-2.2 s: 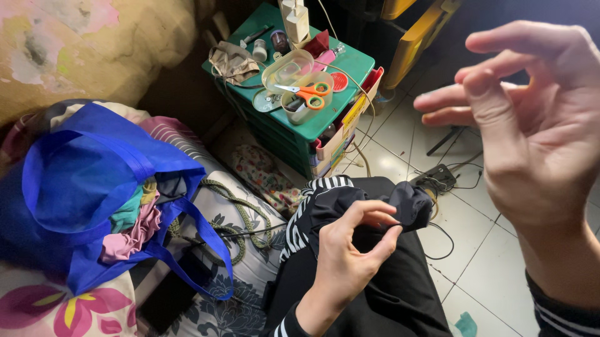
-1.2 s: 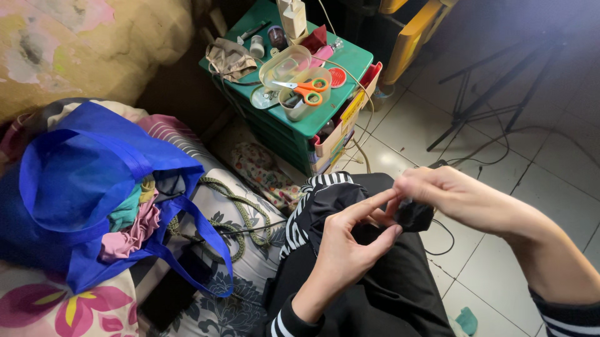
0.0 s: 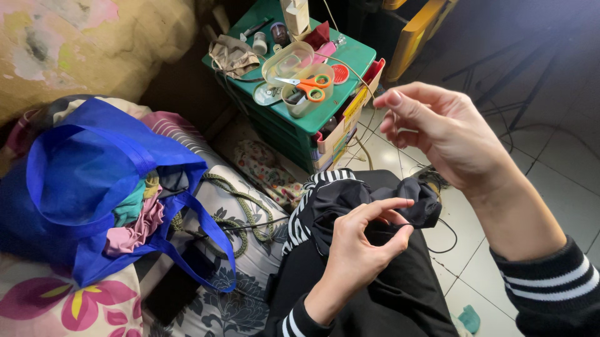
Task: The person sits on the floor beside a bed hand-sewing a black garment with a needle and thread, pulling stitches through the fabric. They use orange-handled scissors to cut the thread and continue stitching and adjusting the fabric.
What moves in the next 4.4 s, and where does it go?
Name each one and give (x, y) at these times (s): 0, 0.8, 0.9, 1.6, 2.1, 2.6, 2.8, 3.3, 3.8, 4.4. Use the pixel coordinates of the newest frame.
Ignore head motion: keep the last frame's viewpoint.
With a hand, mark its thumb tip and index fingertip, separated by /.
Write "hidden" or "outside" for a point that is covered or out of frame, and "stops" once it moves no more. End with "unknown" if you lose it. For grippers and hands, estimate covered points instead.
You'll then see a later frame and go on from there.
black garment: (375, 198) (379, 206) (379, 206) (379, 214) (376, 213) (373, 208) (374, 206) (377, 221) stops
sewing needle with thread: (390, 112) (373, 62) (370, 60) (385, 62) (478, 77) (462, 164) (457, 196) (443, 270) (422, 255) (411, 255)
left hand: (408, 232)/(408, 203) (420, 244)/(418, 234) (421, 247)/(418, 236) (418, 256)/(416, 247) (392, 244)/(391, 237) (391, 234)/(389, 230) (394, 230)/(391, 225) (401, 270)/(395, 252) (399, 257)/(394, 251) (395, 256)/(391, 254)
right hand: (397, 97)/(380, 107) (381, 60)/(373, 74) (379, 57)/(373, 70) (405, 56)/(402, 65) (491, 90)/(480, 94) (427, 263)/(418, 255) (420, 256)/(419, 247) (457, 267)/(451, 273) (444, 265)/(440, 264) (432, 262)/(434, 258)

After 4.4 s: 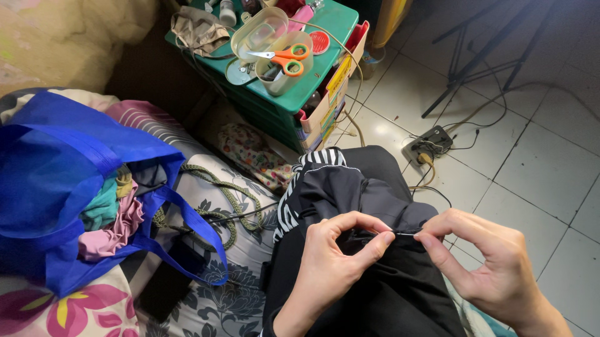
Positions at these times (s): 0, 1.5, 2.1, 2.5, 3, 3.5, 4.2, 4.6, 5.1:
sewing needle with thread: (405, 234) (392, 230) (394, 240) (392, 243) (391, 231) (415, 203) (394, 227) (444, 189) (428, 185)
right hand: (427, 239)/(430, 236) (400, 241)/(404, 230) (411, 258)/(417, 246) (435, 271)/(442, 257) (395, 222)/(414, 220) (422, 194)/(416, 208) (405, 223)/(441, 224) (420, 208)/(435, 200) (444, 167)/(444, 128)

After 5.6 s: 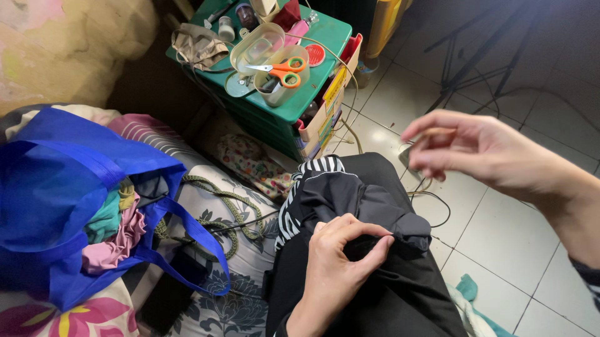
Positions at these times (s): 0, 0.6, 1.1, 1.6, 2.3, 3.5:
sewing needle with thread: (419, 174) (423, 181) (394, 156) (392, 133) (388, 115) (359, 115)
left hand: (388, 242)/(384, 236) (388, 244)/(379, 236) (388, 244)/(379, 235) (390, 245)/(381, 236) (393, 249)/(384, 241) (396, 256)/(389, 249)
right hand: (425, 162)/(403, 144) (425, 190)/(430, 179) (403, 143)/(395, 141) (403, 113)/(394, 125) (400, 91)/(391, 104) (362, 102)/(360, 112)

